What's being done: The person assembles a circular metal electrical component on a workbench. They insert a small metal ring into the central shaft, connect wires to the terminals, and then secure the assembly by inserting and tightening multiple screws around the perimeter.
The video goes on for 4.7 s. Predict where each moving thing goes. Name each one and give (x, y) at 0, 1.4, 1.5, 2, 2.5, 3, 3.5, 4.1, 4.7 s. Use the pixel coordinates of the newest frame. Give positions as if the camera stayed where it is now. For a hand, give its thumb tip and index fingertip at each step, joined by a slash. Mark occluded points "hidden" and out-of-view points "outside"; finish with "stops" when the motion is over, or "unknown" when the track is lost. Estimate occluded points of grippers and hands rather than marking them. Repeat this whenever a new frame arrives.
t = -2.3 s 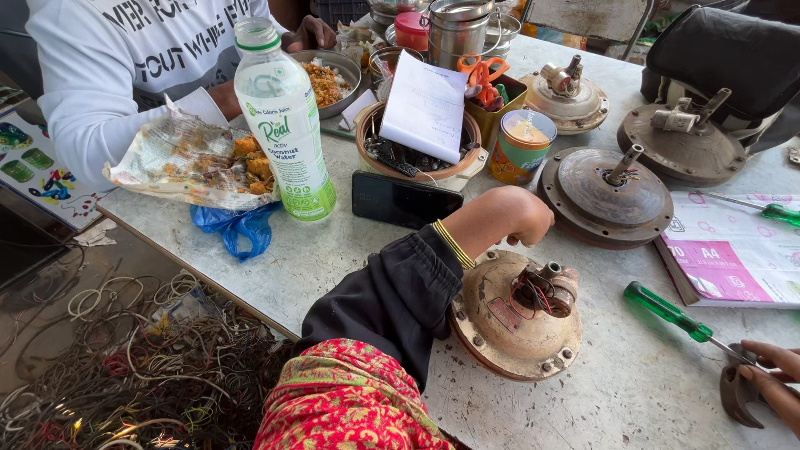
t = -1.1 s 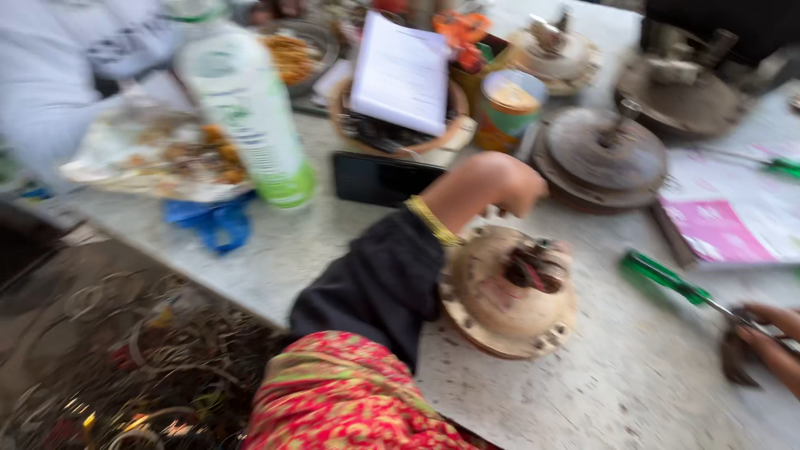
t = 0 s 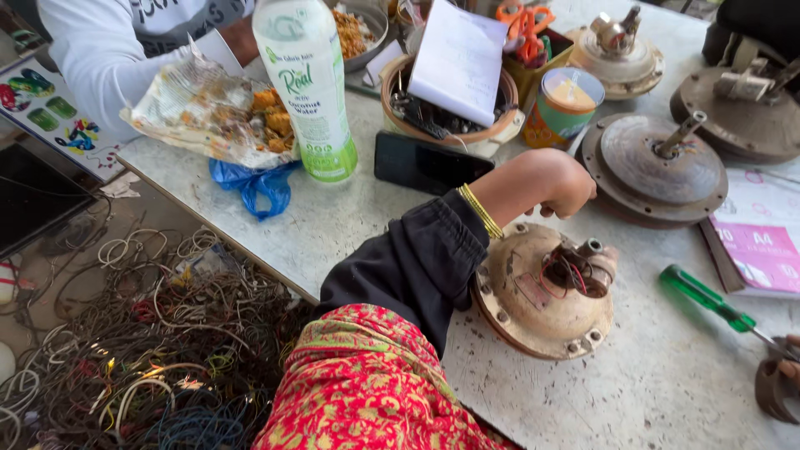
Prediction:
dark round fan motor housing with shaft: (654, 169) (654, 169) (654, 169) (654, 169) (654, 169) (654, 169) (614, 191) (710, 269) (729, 287)
left hand: (556, 207)/(591, 195) (561, 209)/(598, 188) (562, 210)/(598, 189) (565, 211)/(600, 187) (569, 210)/(596, 187) (619, 193)/(644, 147) (622, 155)/(616, 138) (685, 233)/(709, 224) (678, 268)/(743, 252)
right hand: (735, 339)/(748, 310) (733, 324)/(752, 292) (732, 325)/(751, 291) (742, 326)/(748, 297) (750, 330)/(752, 306) outside/(783, 351) outside outside outside

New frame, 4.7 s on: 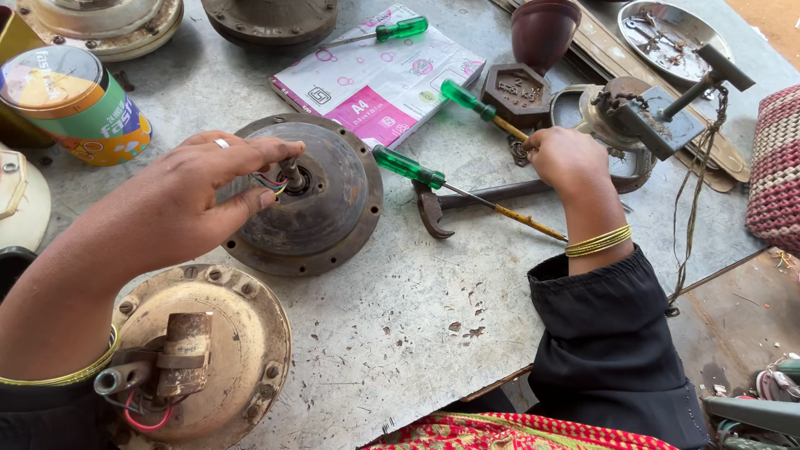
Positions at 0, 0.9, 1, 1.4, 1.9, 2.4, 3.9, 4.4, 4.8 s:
small metal ring: hidden (502, 166) (502, 166) (502, 166) (500, 166) (496, 166) (366, 250) (366, 261) (366, 274)
left hand: (267, 200)/(296, 148) (280, 186)/(288, 119) (280, 184)/(286, 116) (274, 181)/(279, 113) (221, 166)/(207, 69) (276, 210)/(277, 120) (358, 290)/(366, 231) (354, 301)/(360, 255) (358, 320)/(375, 272)
right hand: (535, 158)/(525, 148) (517, 154)/(520, 144) (518, 157)/(522, 148) (511, 168)/(514, 153) (500, 180)/(506, 157) (493, 178)/(498, 156) (398, 238)/(353, 224) (397, 255)/(361, 237) (400, 270)/(365, 259)

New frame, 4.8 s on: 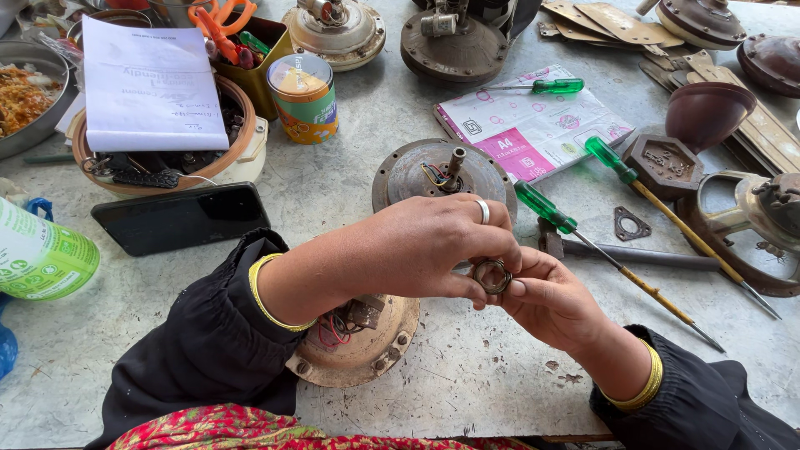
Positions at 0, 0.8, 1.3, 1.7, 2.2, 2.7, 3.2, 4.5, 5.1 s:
small metal ring: (491, 275) (445, 140) (438, 121) (435, 120) (450, 156) (455, 149) (454, 155) stops
left hand: (484, 308)/(510, 272) (459, 163)/(464, 124) (447, 147)/(445, 111) (438, 140)/(440, 108) (449, 180)/(454, 139) (455, 168)/(463, 135) (454, 178)/(460, 145) (441, 152)/(449, 143) (441, 148)/(452, 140)
right hand: (517, 283)/(485, 265) (515, 268)/(478, 240) (443, 211)/(450, 177) (432, 177)/(441, 167) (468, 171)/(464, 160) (464, 176)/(475, 155) (463, 171)/(463, 144) (453, 166)/(455, 149) (442, 177)/(454, 161)

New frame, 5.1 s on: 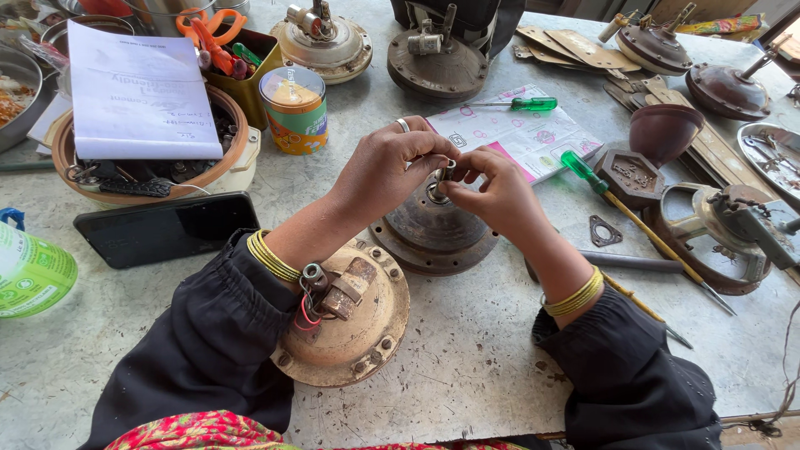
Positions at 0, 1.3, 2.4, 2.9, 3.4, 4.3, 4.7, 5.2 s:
dark round fan motor housing with shaft: (435, 216) (435, 216) (435, 216) (435, 216) (435, 216) (440, 226) (454, 237) (451, 240)
small metal ring: (446, 165) (437, 194) (437, 194) (437, 194) hidden hidden hidden hidden
triangular metal plate with center hole: (604, 231) (604, 231) (469, 163) (448, 164) (464, 215) stops
left hand: (444, 160)/(454, 153) (452, 181)/(462, 151) (430, 172)/(439, 138) (438, 153)/(439, 130) (437, 165)/(443, 155) (450, 207)/(462, 188) (460, 216)/(478, 188) (439, 233)/(460, 191)
right hand: (440, 188)/(450, 174) (618, 227)/(629, 214) (471, 175)/(480, 181) (456, 185)/(455, 182) (462, 195)/(466, 155) (794, 202)/(789, 191) (761, 195)/(769, 191) (561, 187)/(561, 177)

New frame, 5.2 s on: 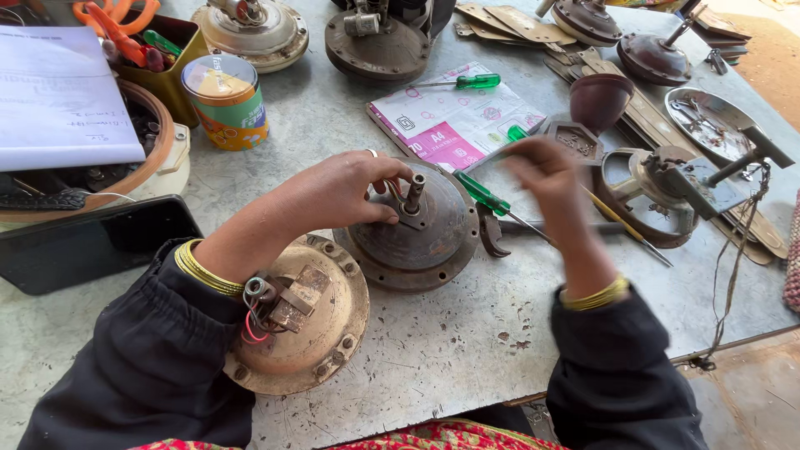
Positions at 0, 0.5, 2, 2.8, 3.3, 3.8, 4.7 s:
left hand: (394, 222)/(411, 177) (391, 221)/(407, 190) (394, 221)/(395, 199) (395, 221)/(396, 199) (397, 220)/(400, 195) (381, 194)/(407, 169) (393, 214)/(405, 187)
right hand: (510, 166)/(509, 157) (425, 192)/(422, 181) (419, 184)/(415, 175) (420, 187)/(417, 177) (421, 188)/(419, 178) (422, 190)/(418, 176) (431, 185)/(423, 176)

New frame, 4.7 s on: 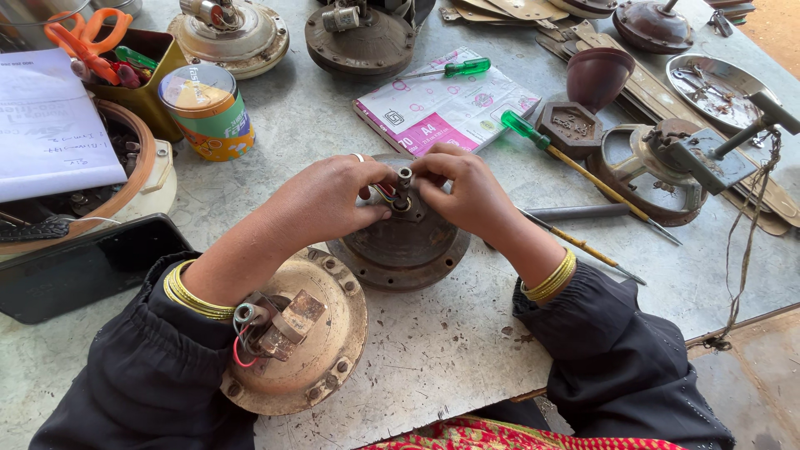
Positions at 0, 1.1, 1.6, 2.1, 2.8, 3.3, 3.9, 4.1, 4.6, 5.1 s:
left hand: (385, 216)/(396, 187) (379, 215)/(390, 169) (387, 214)/(395, 176) (389, 213)/(401, 173) (381, 211)/(395, 185) (378, 211)/(394, 183) stops
right hand: (423, 182)/(414, 173) (474, 156)/(472, 139) (702, 139)/(709, 134) (714, 145)/(717, 142) (425, 215)/(421, 205) (427, 221)/(422, 210) (421, 220)/(421, 209) (422, 221)/(420, 201) (418, 221)/(421, 209) (419, 220)/(418, 210)

